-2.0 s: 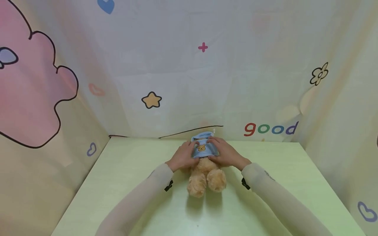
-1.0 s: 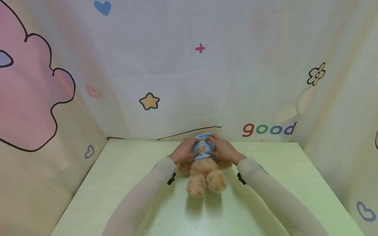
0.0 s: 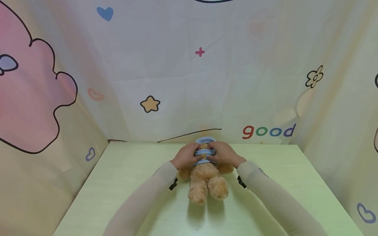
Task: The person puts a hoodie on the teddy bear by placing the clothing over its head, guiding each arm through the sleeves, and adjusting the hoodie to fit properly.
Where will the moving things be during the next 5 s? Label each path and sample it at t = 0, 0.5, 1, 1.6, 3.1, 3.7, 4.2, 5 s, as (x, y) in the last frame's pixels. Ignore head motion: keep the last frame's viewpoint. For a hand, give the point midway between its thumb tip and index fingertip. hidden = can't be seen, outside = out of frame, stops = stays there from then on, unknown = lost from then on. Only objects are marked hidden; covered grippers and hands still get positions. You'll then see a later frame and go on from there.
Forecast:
tan teddy bear: (205, 171) (206, 171) (207, 173) (205, 175) (206, 174) (199, 174) (195, 172) (205, 168)
light blue toy hoodie: (204, 153) (205, 157) (205, 159) (200, 156) (201, 154) (199, 145) (199, 143) (205, 144)
left hand: (202, 153) (203, 155) (203, 154) (190, 163) (196, 154) (194, 148) (194, 142) (203, 152)
right hand: (209, 153) (210, 156) (210, 155) (211, 162) (212, 157) (208, 157) (213, 144) (214, 152)

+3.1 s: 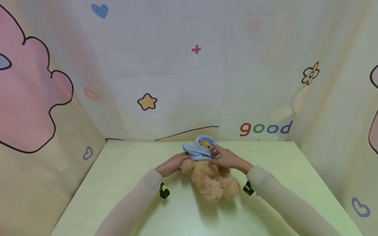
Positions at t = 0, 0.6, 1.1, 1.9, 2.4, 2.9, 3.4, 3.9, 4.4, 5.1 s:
tan teddy bear: (204, 172) (197, 172) (193, 170) (202, 166) (199, 170) (200, 172) (200, 178) (201, 179) (202, 180) (201, 175)
light blue toy hoodie: (198, 151) (196, 143) (197, 141) (203, 142) (198, 145) (199, 147) (200, 153) (200, 155) (200, 154) (200, 151)
left hand: (193, 152) (191, 146) (191, 140) (201, 149) (198, 151) (198, 155) (199, 166) (196, 168) (196, 169) (194, 143)
right hand: (209, 154) (206, 155) (210, 142) (212, 150) (207, 148) (207, 155) (208, 165) (208, 167) (208, 169) (207, 144)

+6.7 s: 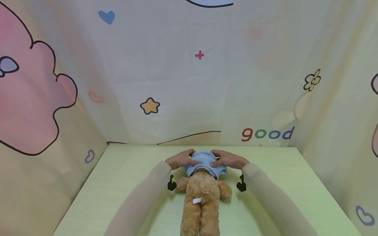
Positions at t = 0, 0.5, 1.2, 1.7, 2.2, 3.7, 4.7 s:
tan teddy bear: (202, 189) (204, 184) (202, 180) (200, 178) (199, 178) (202, 176) (203, 172)
light blue toy hoodie: (204, 162) (204, 157) (202, 156) (201, 156) (203, 155) (201, 157) (203, 154)
left hand: (201, 158) (201, 155) (195, 154) (196, 153) (197, 154) (199, 170) (193, 148)
right hand: (210, 159) (212, 155) (212, 153) (212, 152) (211, 154) (210, 171) (211, 147)

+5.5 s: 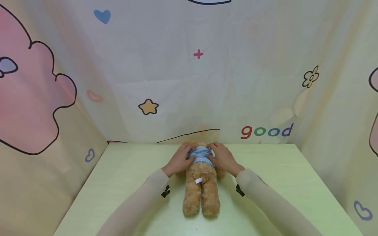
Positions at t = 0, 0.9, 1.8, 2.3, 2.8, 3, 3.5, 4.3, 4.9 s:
tan teddy bear: (201, 174) (203, 167) (204, 164) (206, 166) (207, 164) (209, 164) (209, 167) (208, 168) (205, 165)
light blue toy hoodie: (201, 155) (202, 149) (199, 149) (202, 151) (205, 150) (206, 149) (206, 153) (205, 155) (203, 153)
left hand: (197, 150) (197, 151) (194, 164) (196, 163) (198, 161) (200, 161) (199, 164) (195, 166) (194, 160)
right hand: (208, 150) (206, 154) (216, 152) (217, 155) (218, 157) (220, 158) (221, 160) (221, 162) (217, 160)

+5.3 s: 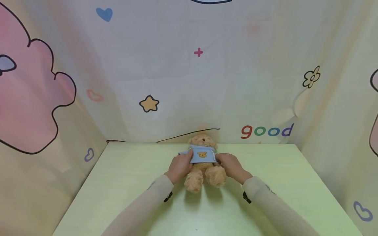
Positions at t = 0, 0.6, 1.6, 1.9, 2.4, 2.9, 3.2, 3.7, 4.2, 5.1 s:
left hand: (194, 156) (193, 156) (197, 161) (197, 162) (201, 163) (200, 162) (197, 160) (194, 154) (196, 156) (194, 160)
right hand: (217, 161) (218, 158) (217, 155) (217, 155) (220, 153) (221, 155) (218, 155) (215, 161) (218, 159) (217, 158)

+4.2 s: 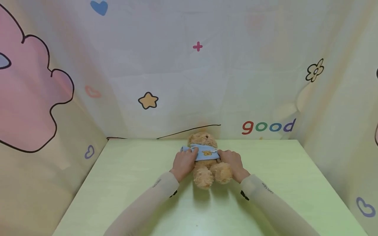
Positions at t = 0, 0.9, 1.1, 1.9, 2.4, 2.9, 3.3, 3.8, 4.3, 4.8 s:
left hand: (196, 153) (195, 157) (195, 156) (195, 156) (198, 156) (197, 160) (209, 156) (209, 164) unknown

